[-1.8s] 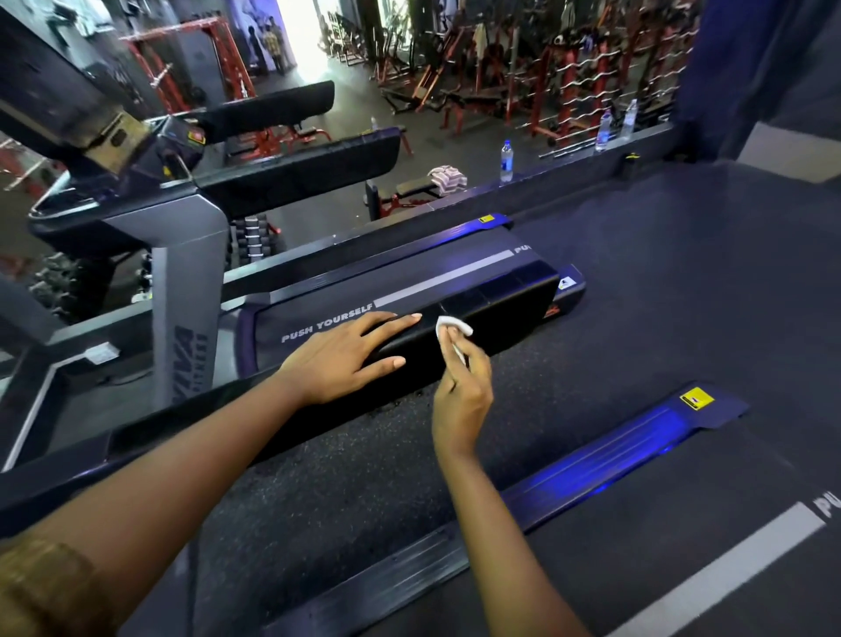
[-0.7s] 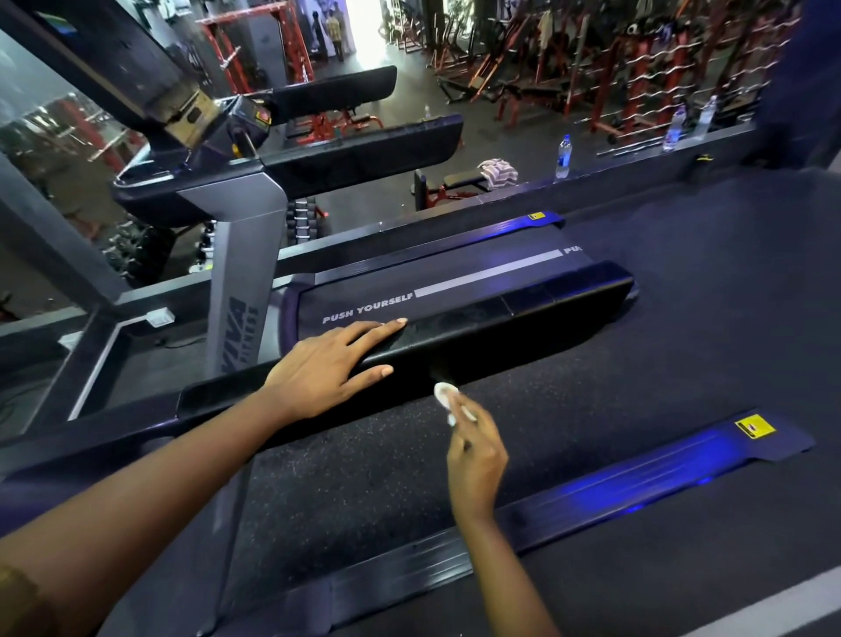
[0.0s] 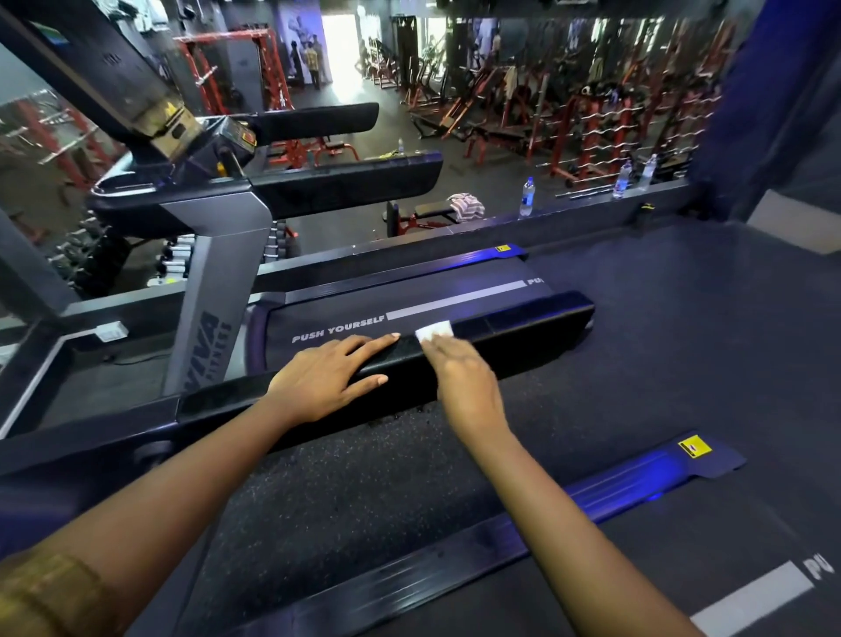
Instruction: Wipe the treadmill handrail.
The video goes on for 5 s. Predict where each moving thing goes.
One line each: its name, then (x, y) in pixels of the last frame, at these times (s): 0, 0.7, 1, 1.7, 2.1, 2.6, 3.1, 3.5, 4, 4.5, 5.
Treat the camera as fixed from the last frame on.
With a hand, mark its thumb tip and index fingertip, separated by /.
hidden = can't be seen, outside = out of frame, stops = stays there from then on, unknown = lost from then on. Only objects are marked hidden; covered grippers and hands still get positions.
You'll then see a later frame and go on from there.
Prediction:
small white wipe: (435, 332) (440, 326) (486, 326) (380, 396) (485, 380) (424, 411) (380, 366) (447, 326) (309, 368) (405, 377) (354, 402)
left hand: (382, 378)/(399, 321) (383, 378)/(398, 322) (370, 377)/(388, 324) (332, 391)/(347, 341) (333, 391)/(347, 340) (334, 393)/(347, 339) (328, 396)/(344, 338) (294, 407)/(314, 350) (280, 408)/(288, 362) (282, 412)/(289, 359) (272, 407)/(287, 360)
right hand: (445, 363)/(429, 328) (447, 341)/(440, 325) (508, 362)/(499, 330) (384, 420)/(384, 396) (470, 398)/(481, 380) (433, 417)/(444, 392) (370, 393)/(374, 365) (462, 357)/(451, 322) (351, 403)/(323, 367) (387, 405)/(391, 380) (375, 424)/(375, 405)

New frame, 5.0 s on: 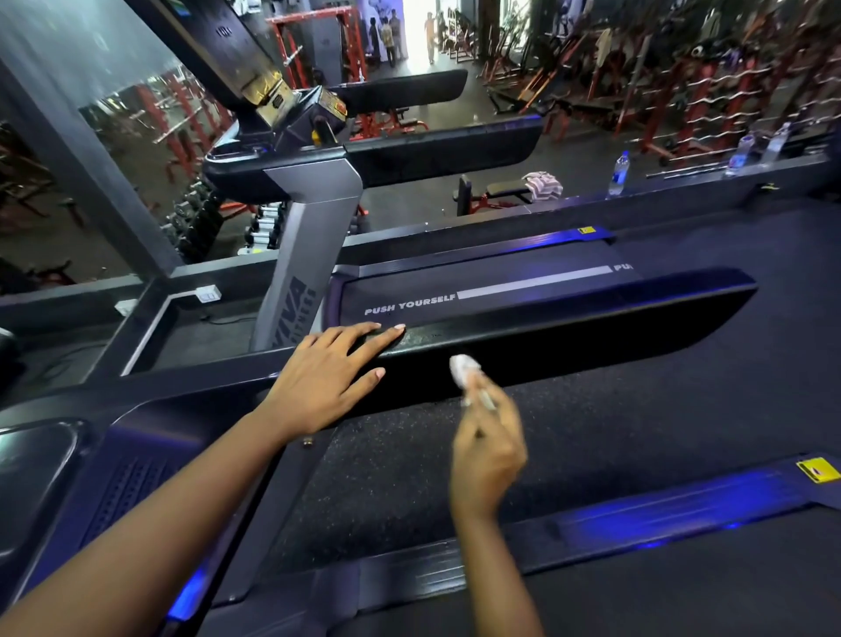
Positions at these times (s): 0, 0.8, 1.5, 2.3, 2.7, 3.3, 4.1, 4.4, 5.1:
small white wipe: (464, 370) (489, 397) (406, 408) (316, 385) (422, 391) (408, 402) (462, 371) (408, 395) (446, 386)
left hand: (383, 365)/(398, 320) (389, 368)/(399, 320) (387, 378)/(393, 324) (304, 485)/(283, 414) (313, 478)/(286, 410) (314, 480)/(285, 417) (316, 479)/(288, 417) (318, 478)/(288, 417) (332, 533)/(315, 463)
right hand: (486, 395)/(486, 376) (495, 410)/(500, 391) (409, 419)/(411, 394) (353, 404)/(350, 401) (453, 388)/(452, 379) (432, 416)/(402, 406) (483, 383)/(456, 386) (436, 403)/(425, 392) (470, 384)/(460, 375)

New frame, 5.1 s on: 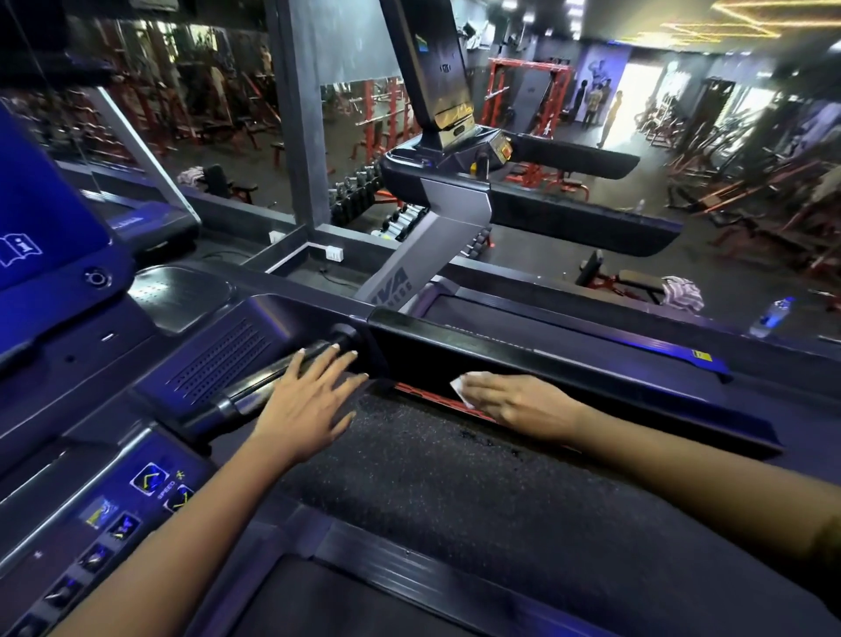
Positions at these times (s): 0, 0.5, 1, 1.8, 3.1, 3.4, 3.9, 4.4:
small white wipe: (461, 387) (506, 399) (440, 330) (490, 331) (764, 424) (728, 482) (772, 452) (656, 481)
left hand: (334, 438)/(347, 388) (330, 447)/(340, 397) (393, 374)/(402, 310) (417, 376)/(416, 325) (671, 446)/(704, 399) stops
right hand: (478, 391)/(477, 388) (530, 403)/(522, 400) (454, 349)/(439, 338) (491, 348)/(480, 317) (771, 477)/(769, 425) (722, 488)/(741, 461) (757, 478)/(785, 437) (654, 487)/(677, 474)

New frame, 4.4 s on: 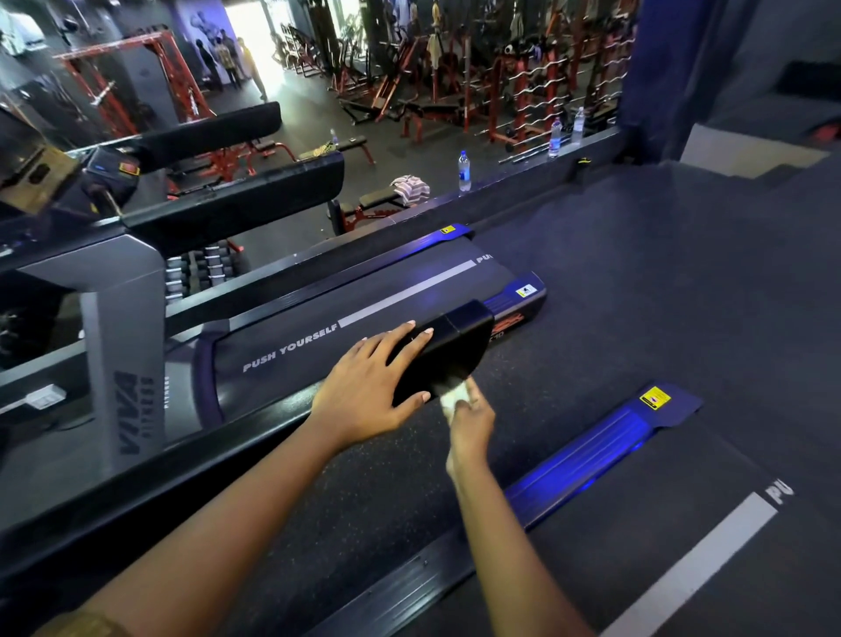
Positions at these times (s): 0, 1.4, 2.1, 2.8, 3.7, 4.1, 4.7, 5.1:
small white wipe: (453, 398) (508, 433) outside outside outside outside (737, 194) (651, 202)
left hand: (428, 392)/(426, 326) (447, 410)/(446, 354) (813, 418)/(797, 394) outside outside outside/(827, 233) (723, 217)/(703, 217) (655, 227)/(638, 234)
right hand: (455, 406)/(462, 378) (518, 437)/(513, 416) outside outside outside outside (743, 189)/(727, 195) (652, 194)/(644, 202)

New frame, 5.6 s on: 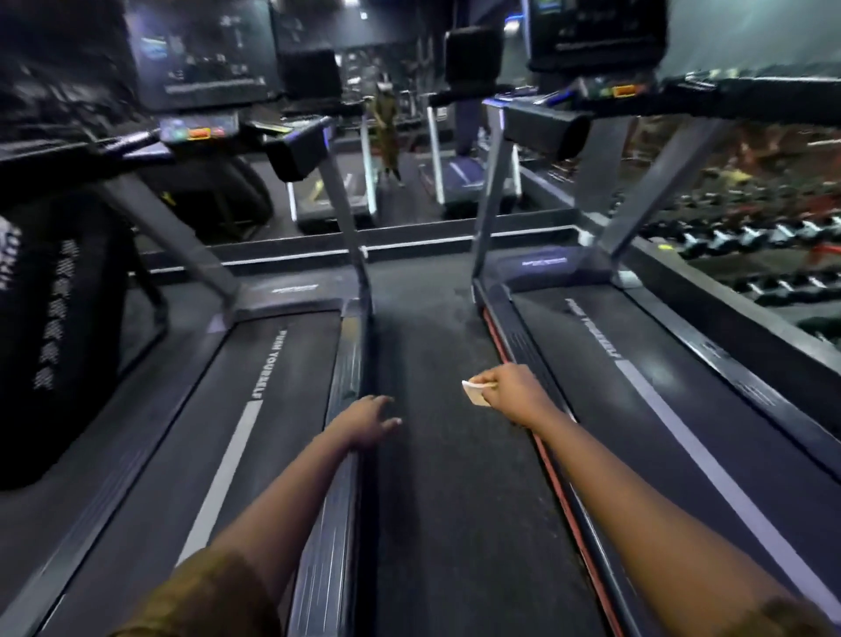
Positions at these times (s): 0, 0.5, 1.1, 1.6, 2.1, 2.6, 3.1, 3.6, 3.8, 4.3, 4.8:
small white wipe: (476, 391) (429, 280) (356, 166) (346, 144) (325, 115) (309, 126) (308, 122) (321, 119) (320, 130) (322, 153) (317, 143)
left hand: (399, 421)/(388, 400) (388, 302)/(378, 292) (359, 172)/(344, 165) (327, 146)/(322, 117) (321, 151)/(308, 122) (322, 152)/(303, 129) (325, 147)/(305, 126) (325, 149)/(306, 127) (326, 148)/(307, 125) stops
right hand: (486, 391)/(470, 380) (435, 272)/(421, 271) (363, 164)/(354, 158) (352, 144)/(346, 137) (331, 118)/(324, 112) (318, 136)/(305, 126) (315, 121)/(305, 122) (330, 133)/(320, 119) (329, 150)/(320, 131) (333, 165)/(324, 148) (323, 160)/(315, 142)

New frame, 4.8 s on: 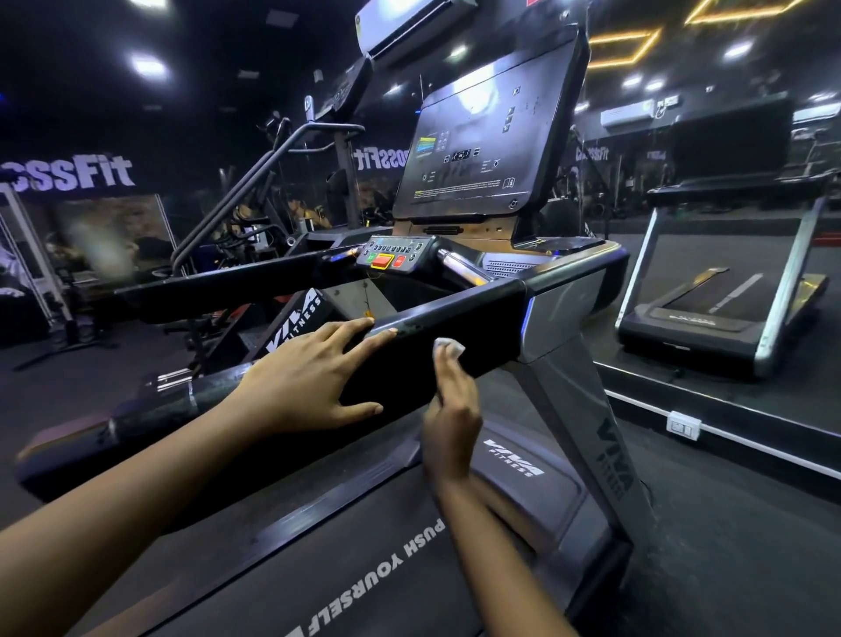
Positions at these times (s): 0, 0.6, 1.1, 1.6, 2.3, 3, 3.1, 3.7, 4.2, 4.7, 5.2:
small white wipe: (449, 348) (435, 335) (496, 353) (428, 380) (338, 339) (356, 331) (419, 307) (426, 347) (403, 398) (408, 357) (270, 375)
left hand: (383, 409)/(397, 316) (380, 408)/(400, 312) (392, 398)/(403, 312) (378, 393)/(393, 310) (250, 443)/(315, 339) (289, 441)/(318, 344) (272, 442)/(317, 344) (294, 435)/(318, 343) (295, 432)/(320, 342) (237, 429)/(266, 334) (170, 465)/(224, 361)
right hand: (447, 393)/(443, 347) (437, 372)/(428, 331) (491, 389)/(490, 353) (436, 408)/(428, 366) (363, 363)/(337, 338) (395, 347)/(357, 321) (448, 343)/(422, 309) (436, 386)/(426, 346) (392, 447)/(399, 396) (414, 389)/(405, 346) (279, 423)/(262, 375)

